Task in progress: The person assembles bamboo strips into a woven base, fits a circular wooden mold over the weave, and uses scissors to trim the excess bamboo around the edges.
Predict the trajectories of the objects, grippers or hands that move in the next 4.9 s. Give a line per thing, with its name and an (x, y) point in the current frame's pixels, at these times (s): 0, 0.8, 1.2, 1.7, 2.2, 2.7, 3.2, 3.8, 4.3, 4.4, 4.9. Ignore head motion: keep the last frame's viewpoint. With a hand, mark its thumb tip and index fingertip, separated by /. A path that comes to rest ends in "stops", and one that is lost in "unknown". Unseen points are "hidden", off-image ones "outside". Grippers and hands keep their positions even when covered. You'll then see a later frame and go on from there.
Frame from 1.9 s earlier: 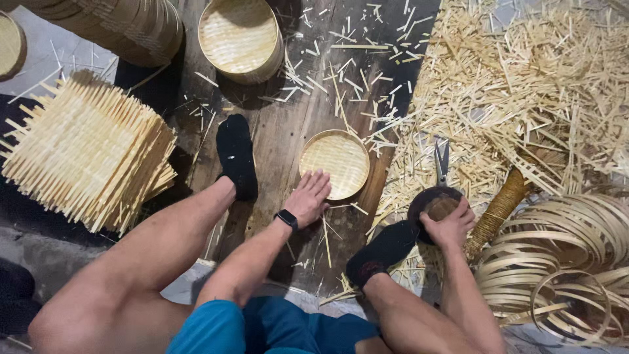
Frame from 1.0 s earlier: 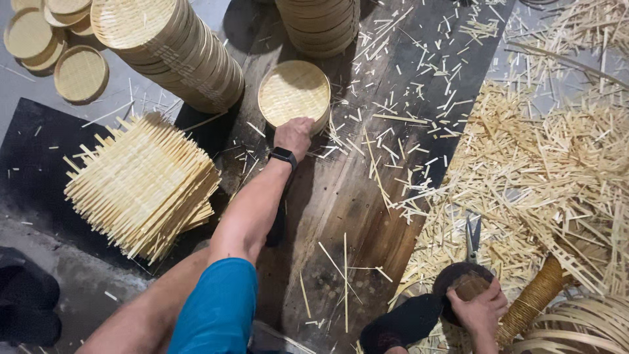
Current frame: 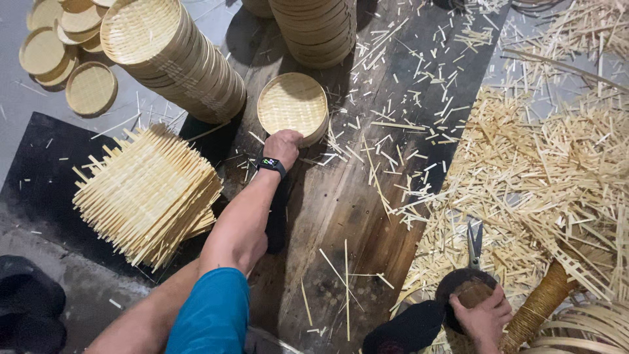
dark round wooden mold: (469, 298) (399, 253) (389, 252) (394, 250) (394, 250) (394, 250) (394, 250) hidden hidden hidden hidden
woven bamboo mat: (144, 194) (144, 194) (144, 194) (150, 193) (154, 201) (135, 136) (240, 158) (368, 186) (378, 238) stops
left hand: (293, 143)/(301, 137) (375, 224)/(376, 211) (217, 183)/(219, 160) (250, 229)/(254, 212) (288, 239)/(292, 225) (289, 238)/(293, 226) (317, 219)/(323, 208) (342, 250)/(352, 242) (343, 229)/(320, 204) (345, 234)/(336, 223) (347, 236)/(335, 225)
right hand: (450, 295)/(504, 284) (426, 256)/(417, 260) (411, 265)/(398, 267) (438, 279)/(428, 277) (437, 279)/(425, 279) (435, 280)/(426, 278) (424, 279)/(422, 279) (456, 275)/(429, 268) (409, 264)/(415, 259) stops

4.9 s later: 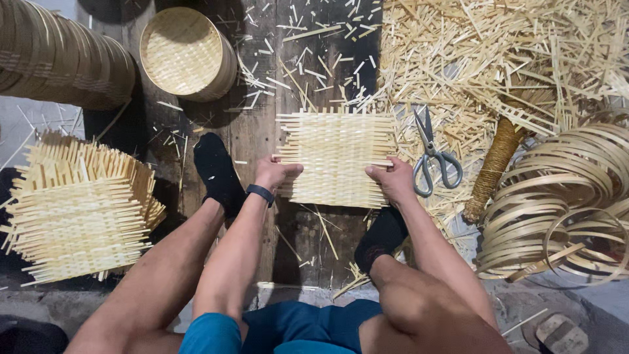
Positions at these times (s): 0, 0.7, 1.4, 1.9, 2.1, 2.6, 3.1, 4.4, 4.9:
thin bamboo ring: (587, 247) (535, 216) (462, 173) (396, 247) (382, 258) (360, 167) (357, 180) (343, 166) (344, 158)
left hand: (300, 167)/(286, 160) (336, 190)/(351, 165) (413, 136)/(421, 123) (356, 185)/(374, 212) (341, 169)/(345, 222) (274, 154)/(319, 159) (303, 146)/(304, 169) (307, 160)/(306, 153) (307, 151)/(305, 150)
right hand: (368, 171)/(373, 162) (462, 188)/(470, 184) (570, 242)/(556, 232) (380, 228)/(386, 218) (351, 238)/(347, 229) (415, 164)/(405, 152) (424, 163)/(398, 178) (378, 163)/(384, 155) (381, 154)/(387, 149)

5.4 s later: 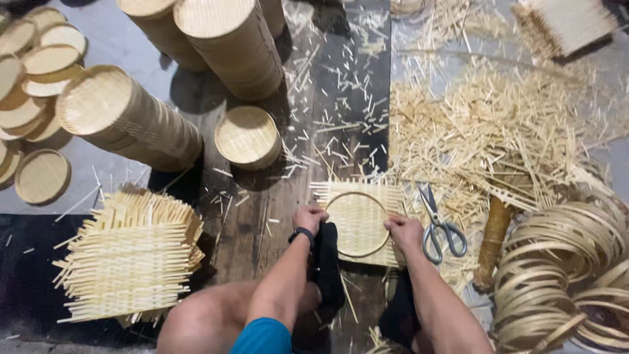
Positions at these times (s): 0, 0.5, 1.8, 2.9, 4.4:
gray metal scissors: (437, 223) (437, 223) (437, 223) (437, 223) (420, 248)
left hand: (325, 216)/(322, 213) (323, 218)/(320, 216) (355, 197)/(354, 194) (357, 194)/(347, 202) (372, 238)/(379, 215)
right hand: (386, 223)/(392, 218) (380, 226)/(382, 223) (334, 259)/(336, 231) (369, 197)/(366, 207) (419, 256)/(435, 256)

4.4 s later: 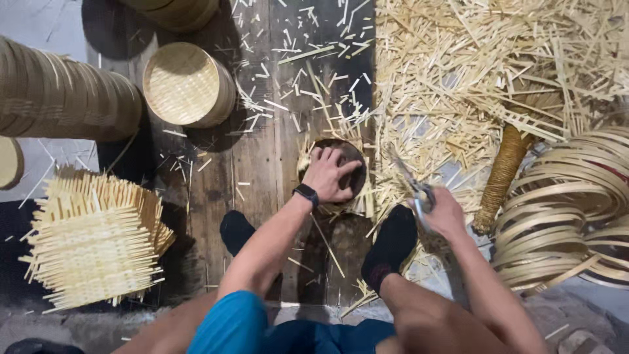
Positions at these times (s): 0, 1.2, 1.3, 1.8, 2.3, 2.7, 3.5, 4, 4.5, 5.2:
dark round wooden mold: (337, 170) (338, 182) (338, 182) (340, 181) (337, 187) (338, 183) (337, 186) (334, 181) (332, 182) (337, 177)
woven bamboo mat: (332, 172) (335, 185) (336, 184) (337, 181) (336, 185) (335, 181) hidden hidden hidden hidden
thin bamboo ring: (336, 172) (338, 184) (338, 184) (340, 182) (337, 187) (338, 184) (337, 186) (334, 181) (332, 182) (337, 177)
gray metal scissors: (415, 187) (395, 172) (389, 171) (385, 171) (383, 175) (379, 168) (383, 172) (384, 170) (392, 172) (438, 160)
left hand: (352, 191)/(358, 163) (340, 204)/(358, 173) (340, 205)/(357, 174) (350, 202)/(345, 159) (331, 215)/(357, 174) (355, 201)/(338, 156) (337, 218)/(363, 177) (352, 204)/(353, 165) (344, 203)/(357, 176) (341, 146)/(332, 130)
right hand: (410, 202)/(430, 198) (401, 187)/(418, 182) (395, 184)/(415, 175) (389, 186)/(408, 172) (397, 189)/(411, 175) (394, 193)/(403, 176) (392, 187)/(405, 183) (392, 183)/(400, 183) (398, 186)/(411, 183) (431, 182)/(462, 170)

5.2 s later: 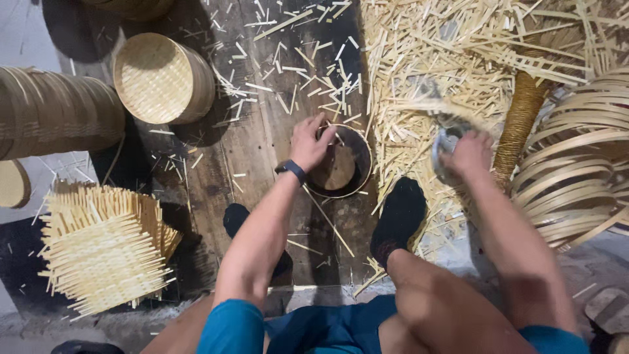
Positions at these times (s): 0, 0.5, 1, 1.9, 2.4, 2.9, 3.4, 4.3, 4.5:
dark round wooden mold: (335, 161) (350, 179) (349, 179) (347, 162) (347, 157) (381, 161) (396, 173) (470, 158) (469, 160)
woven bamboo mat: hidden hidden hidden hidden hidden (369, 153) (337, 155) (323, 142) (331, 133)
thin bamboo ring: (335, 161) (347, 178) (347, 176) (346, 161) (343, 154) (369, 153) (337, 155) (323, 142) (331, 133)
left hand: (335, 128)/(324, 112) (362, 141)/(359, 139) (354, 137)/(349, 131) (328, 181)/(334, 178) (316, 170)/(313, 163) (362, 156)/(354, 141) (305, 134)/(315, 137) (336, 180)/(341, 164) (321, 179)/(334, 163)
right hand: (438, 151)/(471, 134) (376, 163)/(383, 166) (374, 161)/(381, 161) (376, 173)/(376, 174) (374, 164)/(380, 162) (367, 169)/(380, 153) (412, 166)/(400, 148) (444, 160)/(486, 135) (444, 161)/(486, 135)

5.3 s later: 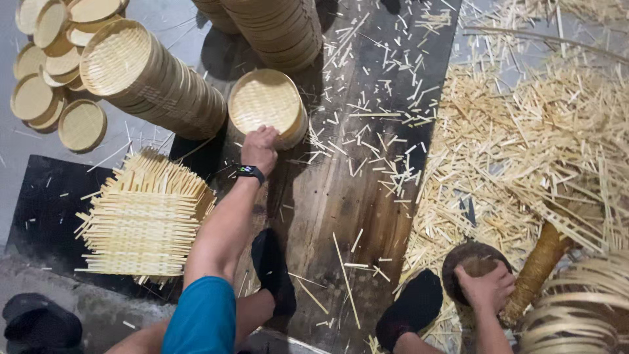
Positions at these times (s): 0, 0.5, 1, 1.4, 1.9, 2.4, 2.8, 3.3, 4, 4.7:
dark round wooden mold: (476, 274) (478, 277) (479, 272) (397, 229) (376, 234) stops
woven bamboo mat: (138, 232) (138, 232) (138, 232) (138, 232) (138, 232) (138, 232) (138, 232) (138, 232) (138, 235) (135, 210)
left hand: (268, 144)/(277, 133) (278, 150)/(281, 143) (319, 176)/(321, 165) (369, 216)/(364, 204) (314, 219)/(318, 197) (268, 257)/(269, 248) (283, 264)/(284, 275) (214, 249)/(194, 230) (154, 246)/(137, 255) (155, 200)/(172, 205)
right hand: (456, 267)/(503, 263) (458, 270)/(503, 263) (467, 262)/(508, 261) (437, 232)/(417, 221) (418, 281)/(419, 279) (407, 287)/(411, 281) (408, 289)/(412, 277) (409, 291)/(412, 279) (412, 290)/(416, 277) (424, 271)/(420, 261)

